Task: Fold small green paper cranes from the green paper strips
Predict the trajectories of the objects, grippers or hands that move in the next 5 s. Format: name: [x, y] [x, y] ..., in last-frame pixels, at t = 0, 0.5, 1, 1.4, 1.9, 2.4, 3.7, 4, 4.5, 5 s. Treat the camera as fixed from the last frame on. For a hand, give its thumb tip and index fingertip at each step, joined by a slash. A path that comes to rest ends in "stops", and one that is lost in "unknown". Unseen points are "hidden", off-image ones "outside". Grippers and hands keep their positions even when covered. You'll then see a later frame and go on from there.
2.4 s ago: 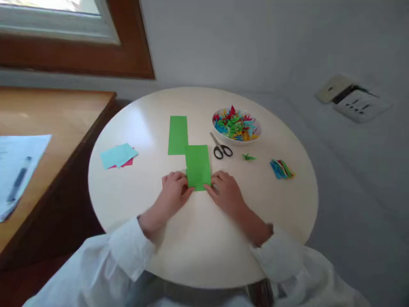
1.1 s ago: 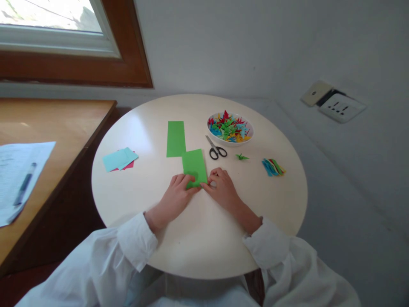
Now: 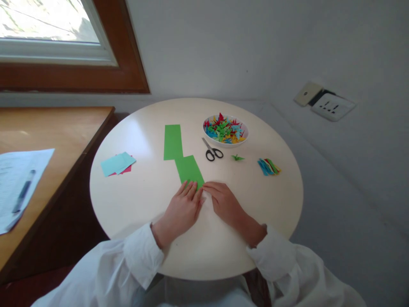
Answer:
green paper strip: [189, 171] [189, 173] [188, 173] [189, 174] [188, 175] [189, 178] [200, 193] [200, 184] stops
left hand: [202, 200]/[203, 189] [189, 202]/[193, 196] [182, 205]/[189, 198] [181, 205]/[188, 198] [182, 206]/[188, 198] [182, 206]/[189, 197] [172, 195]/[180, 176] [172, 198]/[176, 172] [175, 198]/[176, 186] [173, 200]/[175, 189]
right hand: [213, 191]/[200, 189] [210, 194]/[199, 191] [200, 199]/[190, 196] [209, 194]/[199, 193] [197, 175]/[192, 165] [190, 173]/[183, 159] [210, 184]/[205, 181] [219, 174]/[208, 167] [211, 180]/[207, 177] [210, 179]/[206, 172]

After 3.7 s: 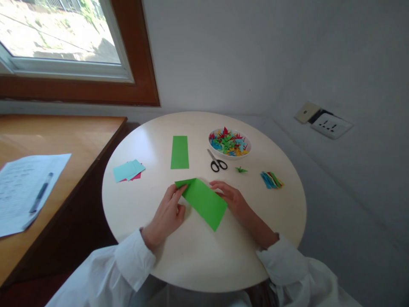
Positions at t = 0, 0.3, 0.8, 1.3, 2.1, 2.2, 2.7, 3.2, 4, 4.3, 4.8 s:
green paper strip: [206, 203] [206, 194] [204, 196] [204, 194] [205, 194] [205, 194] stops
left hand: [179, 203]/[188, 185] [179, 206]/[184, 181] [182, 206]/[182, 195] [180, 209]/[181, 197] [181, 203]/[183, 196] [180, 200]/[183, 192] [179, 199]/[188, 185] stops
right hand: [216, 195]/[211, 191] [225, 185]/[214, 178] [216, 191]/[212, 187] [215, 190]/[211, 182] [219, 189]/[217, 181] [220, 189]/[216, 182] [219, 191]/[214, 189] [220, 193]/[212, 192] [220, 196]/[217, 186] [220, 197]/[218, 187] [221, 200]/[218, 191]

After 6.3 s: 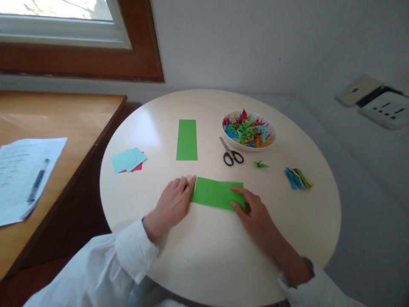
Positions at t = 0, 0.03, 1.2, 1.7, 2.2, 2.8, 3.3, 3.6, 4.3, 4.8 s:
green paper strip: [219, 194] [219, 194] [189, 115] [188, 148] stops
small folded green paper square: [192, 192] [192, 192] [187, 191] [187, 191] [186, 185] [189, 187] [194, 193] [195, 193] [194, 185] [195, 186]
left hand: [186, 196]/[196, 178] [186, 196]/[195, 178] [187, 203]/[191, 198] [183, 199]/[188, 186] [175, 187]/[180, 186] [186, 191]/[188, 172] [182, 196]/[190, 191] [178, 200]/[190, 192] [186, 192]/[187, 197] [187, 188]/[185, 194]
right hand: [235, 202]/[230, 191] [235, 202]/[230, 191] [204, 137]/[197, 130] [202, 148]/[199, 143] [213, 158]/[204, 157] [200, 194]/[193, 196] [207, 195]/[202, 198] [209, 194]/[204, 197] [205, 187]/[205, 193] [204, 185]/[207, 192]

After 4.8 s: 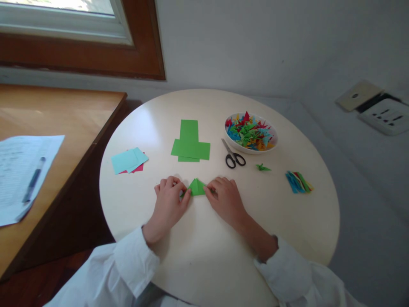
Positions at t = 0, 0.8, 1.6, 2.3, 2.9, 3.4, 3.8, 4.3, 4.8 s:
left hand: [188, 190]/[186, 196] [187, 191]/[184, 198] [185, 193]/[194, 182] [185, 193]/[194, 181] [187, 195]/[194, 182] [187, 195]/[194, 181] [187, 195]/[194, 181] [181, 192]/[194, 183] [181, 183]/[194, 182]
right hand: [206, 187]/[209, 194] [205, 186]/[207, 192] [205, 185]/[207, 191] [205, 185]/[207, 190] [201, 187]/[206, 190] [208, 188]/[212, 182] [225, 189]/[215, 184] [200, 205]/[195, 194] [191, 212]/[186, 199]

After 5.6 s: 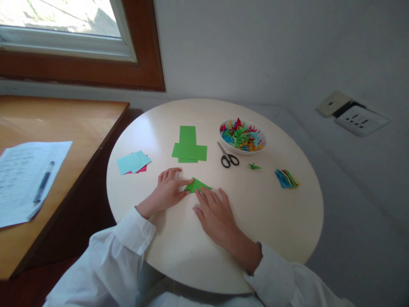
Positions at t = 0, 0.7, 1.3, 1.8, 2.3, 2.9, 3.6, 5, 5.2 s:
small folded green paper square: [196, 185] [195, 186] [195, 187] [194, 186] [195, 186] [196, 187] [197, 189] [211, 175] [212, 178]
left hand: [188, 190]/[194, 182] [188, 200]/[201, 194] [171, 206]/[184, 195] [171, 206]/[183, 195] [171, 206]/[184, 195] [186, 194]/[186, 183] [186, 194]/[190, 197] [205, 178]/[204, 177] [207, 181]/[206, 179]
right hand: [197, 206]/[195, 193] [209, 202]/[204, 190] [208, 202]/[204, 190] [199, 204]/[193, 190] [206, 199]/[201, 191] [206, 191]/[206, 183] [209, 197]/[200, 193] [217, 177]/[213, 177] [215, 179]/[211, 180]

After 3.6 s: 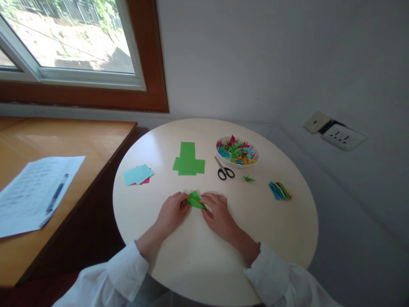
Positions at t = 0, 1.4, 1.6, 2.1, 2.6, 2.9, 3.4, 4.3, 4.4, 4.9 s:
small folded green paper square: [195, 200] [208, 187] [208, 189] [208, 186] [207, 187] [208, 186] stops
left hand: [185, 205]/[189, 207] [202, 188]/[201, 188] [204, 191]/[203, 190] [201, 189]/[203, 190] [203, 189]/[203, 189] [206, 190]/[202, 179] [210, 190]/[205, 188] [210, 189]/[205, 188] [210, 188]/[203, 188] [211, 189]/[207, 188]
right hand: [206, 208]/[198, 204] [214, 189]/[210, 188] [211, 190]/[207, 191] [211, 189]/[207, 190] [209, 192]/[205, 192] [210, 192]/[210, 180] [209, 193]/[207, 179] [210, 189]/[208, 178] stops

